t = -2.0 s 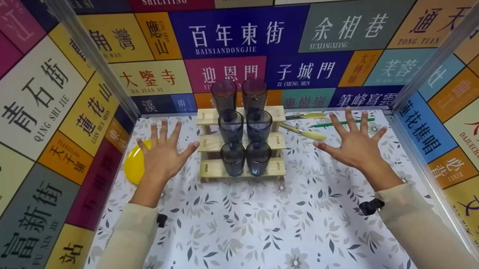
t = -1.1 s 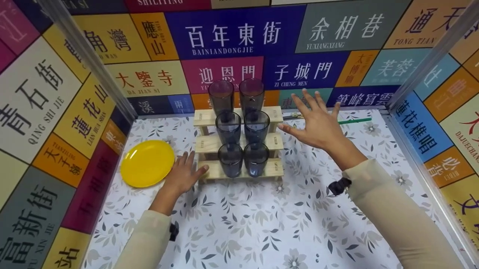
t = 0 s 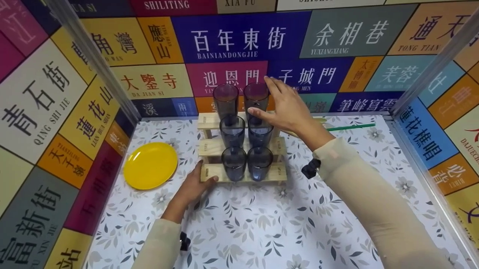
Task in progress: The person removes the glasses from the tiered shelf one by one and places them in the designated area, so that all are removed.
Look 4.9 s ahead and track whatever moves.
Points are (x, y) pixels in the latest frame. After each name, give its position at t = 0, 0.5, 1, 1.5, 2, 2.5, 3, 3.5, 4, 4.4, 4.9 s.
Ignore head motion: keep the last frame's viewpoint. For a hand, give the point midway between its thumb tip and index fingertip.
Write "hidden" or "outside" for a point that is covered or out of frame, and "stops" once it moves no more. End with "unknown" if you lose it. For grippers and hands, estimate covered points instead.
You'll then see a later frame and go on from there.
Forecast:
dark translucent glass: (256, 98) (256, 98) (256, 99) (256, 98) (259, 94) (270, 93) (282, 95) (298, 100) (314, 114) (315, 134) (313, 148)
right hand: (262, 90) (258, 92) (260, 91) (257, 92) (261, 88) (273, 83) (285, 85) (300, 89) (316, 104) (320, 123) (319, 138)

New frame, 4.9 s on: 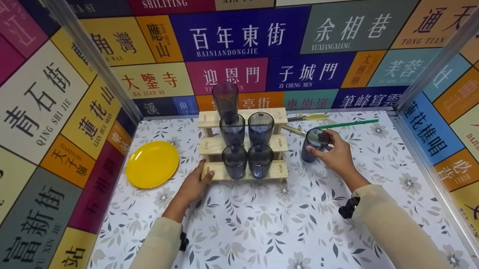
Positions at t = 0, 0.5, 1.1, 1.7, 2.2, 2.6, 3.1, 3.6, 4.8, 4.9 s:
right hand: (320, 135) (317, 139) (318, 139) (318, 138) (317, 129) (301, 105) (266, 88) (240, 89) (228, 90) (229, 88)

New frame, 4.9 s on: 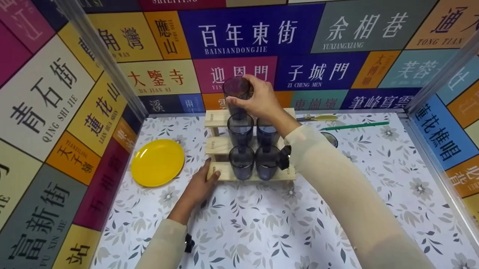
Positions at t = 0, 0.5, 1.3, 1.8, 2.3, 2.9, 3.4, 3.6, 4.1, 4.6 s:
dark translucent glass: (237, 93) (258, 84) (301, 80) (329, 88) (350, 102) (358, 123) (356, 141) (355, 144) (350, 149) (350, 149)
right hand: (238, 87) (259, 73) (303, 67) (331, 77) (351, 91) (362, 111) (359, 130) (358, 134) (353, 139) (351, 140)

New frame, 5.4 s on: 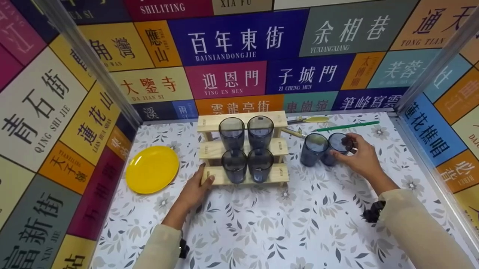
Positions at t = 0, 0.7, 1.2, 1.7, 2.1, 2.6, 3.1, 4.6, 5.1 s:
dark translucent glass: (260, 132) (260, 132) (260, 132) (260, 132) (260, 132) (260, 132) (260, 132) (261, 131) (269, 126)
right hand: (343, 140) (340, 126) (327, 118) (310, 114) (296, 113) (280, 118) (266, 123) (260, 123) (268, 118)

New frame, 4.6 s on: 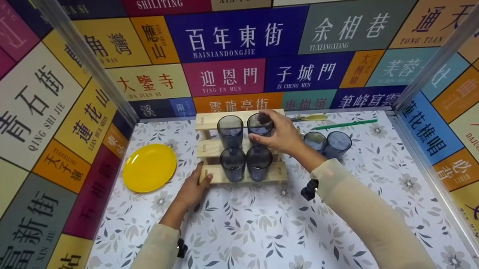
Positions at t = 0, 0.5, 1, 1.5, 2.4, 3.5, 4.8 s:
dark translucent glass: (260, 129) (268, 124) (282, 121) (296, 123) (317, 133) (327, 154) (320, 168)
right hand: (259, 121) (267, 116) (281, 112) (295, 113) (316, 124) (327, 144) (320, 159)

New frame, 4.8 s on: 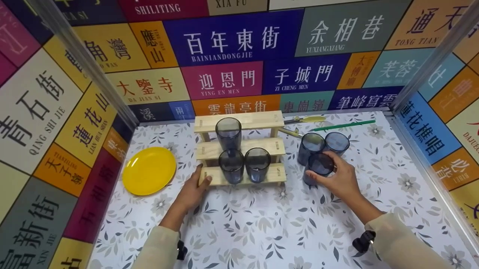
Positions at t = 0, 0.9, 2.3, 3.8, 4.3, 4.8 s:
right hand: (319, 160) (318, 159) (318, 161) (324, 151) (308, 133) (272, 124)

